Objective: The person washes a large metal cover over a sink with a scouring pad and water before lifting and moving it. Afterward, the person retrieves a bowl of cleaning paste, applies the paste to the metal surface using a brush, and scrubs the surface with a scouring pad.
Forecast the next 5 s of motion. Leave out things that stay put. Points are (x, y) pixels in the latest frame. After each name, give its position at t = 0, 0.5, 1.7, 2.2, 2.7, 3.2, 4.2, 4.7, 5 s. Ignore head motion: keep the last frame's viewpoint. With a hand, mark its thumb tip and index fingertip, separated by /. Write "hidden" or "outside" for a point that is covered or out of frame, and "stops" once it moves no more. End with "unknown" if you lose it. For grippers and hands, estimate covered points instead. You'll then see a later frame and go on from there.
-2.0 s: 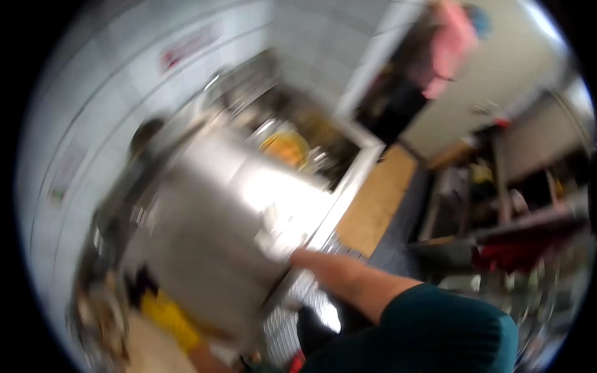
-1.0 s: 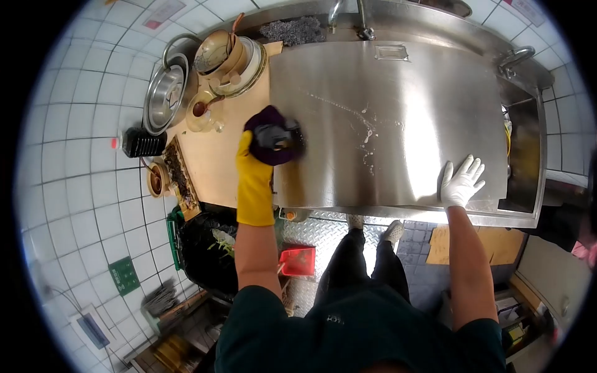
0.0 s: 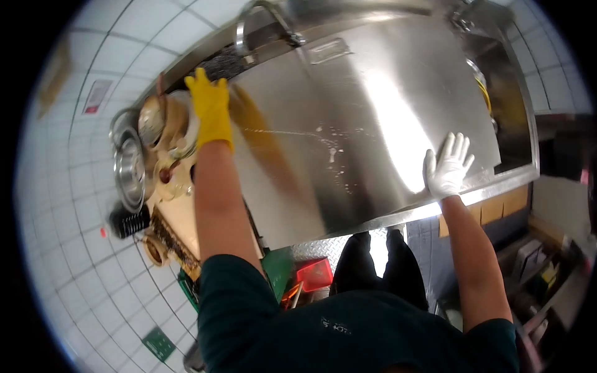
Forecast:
gray scouring pad: (224, 64) (229, 67) (279, 158) (278, 166) (285, 129) (253, 102) (246, 107) (410, 44) (463, 95)
left hand: (224, 80)/(200, 69) (220, 78)/(211, 74) (277, 149)/(253, 143) (277, 156)/(254, 147) (280, 116)/(259, 105) (261, 91)/(245, 90) (245, 98)/(234, 99) (418, 43)/(396, 31) (461, 75)/(453, 56)

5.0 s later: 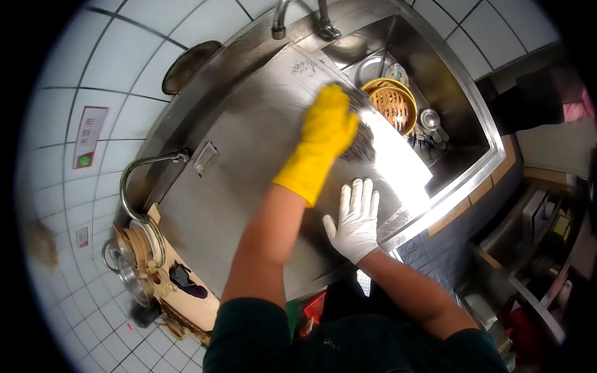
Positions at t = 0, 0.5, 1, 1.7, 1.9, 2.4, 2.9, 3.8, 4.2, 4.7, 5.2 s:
gray scouring pad: (351, 124) (301, 75) (252, 116) (306, 75) (305, 68) (315, 79) (238, 139) (394, 160) (332, 240) (398, 166) (374, 210)
left hand: (339, 102)/(321, 84) (313, 68)/(294, 57) (254, 103)/(237, 96) (308, 70)/(295, 56) (314, 64)/(305, 50) (314, 59)/(305, 48) (236, 122)/(224, 116) (403, 158)/(374, 121) (338, 247)/(326, 215) (408, 172)/(390, 139) (383, 214)/(365, 182)

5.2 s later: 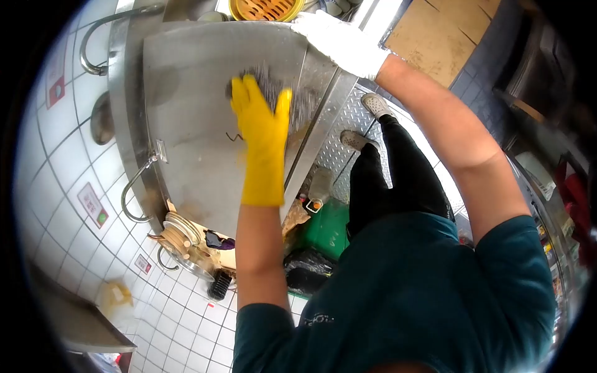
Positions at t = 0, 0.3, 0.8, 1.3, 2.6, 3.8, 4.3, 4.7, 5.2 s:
gray scouring pad: (275, 95) (275, 99) (287, 33) (282, 139) (289, 32) (244, 215) (252, 213) (248, 210) (219, 216)
left hand: (288, 93)/(246, 78) (288, 101)/(247, 84) (318, 51)/(277, 34) (295, 138)/(273, 125) (277, 24)/(265, 14) (246, 208)/(231, 206) (260, 206)/(245, 206) (249, 203)/(235, 207) (215, 212)/(209, 217)
right hand: (310, 40)/(295, 28) (308, 41)/(295, 26) (312, 38)/(298, 26) (313, 40)/(295, 26) (312, 42)/(299, 24) (248, 119)/(221, 97) (244, 120)/(224, 104) stops

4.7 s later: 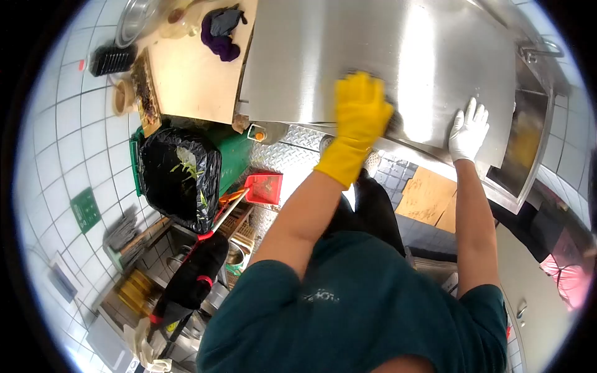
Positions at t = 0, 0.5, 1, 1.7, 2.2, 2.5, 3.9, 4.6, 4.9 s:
gray scouring pad: (368, 98) (294, 40) (339, 79) (371, 81) (435, 55) (360, 83) (329, 18) (362, 61) (303, 18)
left hand: (383, 103)/(374, 82) (317, 30)/(300, 18) (379, 83)/(374, 59) (407, 87)/(405, 64) (467, 70)/(464, 48) (408, 88)/(403, 67) (364, 13)/outside (385, 76)/(385, 41) (324, 15)/outside
right hand: (460, 111)/(474, 98) (464, 115)/(478, 104) (465, 121)/(480, 110) (462, 117)/(476, 104) (460, 119)/(476, 106) (466, 122)/(480, 110) (466, 117)/(480, 105) stops

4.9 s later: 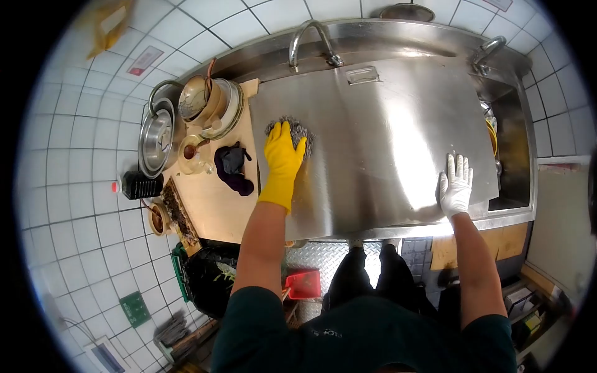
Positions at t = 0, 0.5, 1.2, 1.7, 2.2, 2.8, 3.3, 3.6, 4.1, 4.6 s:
gray scouring pad: (291, 137) (328, 106) (268, 91) (252, 74) stops
left hand: (304, 139)/(286, 123) (338, 110)/(320, 92) (282, 95)/(263, 72) (316, 202)/(298, 182) (313, 201)/(295, 184) (308, 200)/(289, 186) (307, 200)/(287, 186) (308, 200)/(288, 187) (309, 200)/(287, 185) (306, 142)/(279, 131)
right hand: (444, 175)/(452, 155) (445, 188)/(455, 168) (448, 183)/(459, 162) (449, 182)/(461, 162) (447, 182)/(461, 164) (336, 67)/(342, 50) (329, 76)/(327, 59) (323, 94)/(325, 71) (298, 164)/(300, 139) (444, 207)/(465, 195)

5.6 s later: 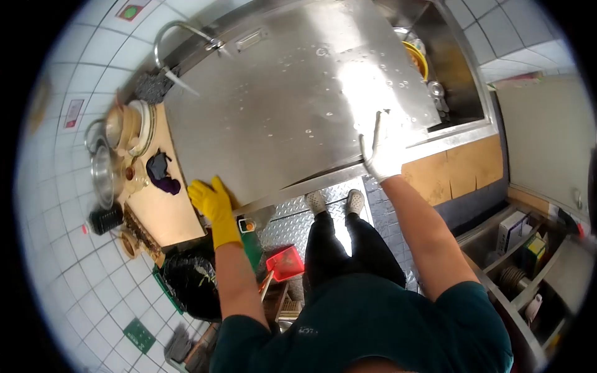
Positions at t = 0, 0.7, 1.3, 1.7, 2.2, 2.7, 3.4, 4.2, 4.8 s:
left hand: (218, 177)/(195, 176) (304, 117)/(277, 97) (261, 58)/(235, 53) (308, 83)/(285, 61) (191, 125)/(176, 141) (277, 34)/(251, 35) (261, 83)/(236, 81) (219, 119)/(203, 128) (418, 74)/(410, 55)

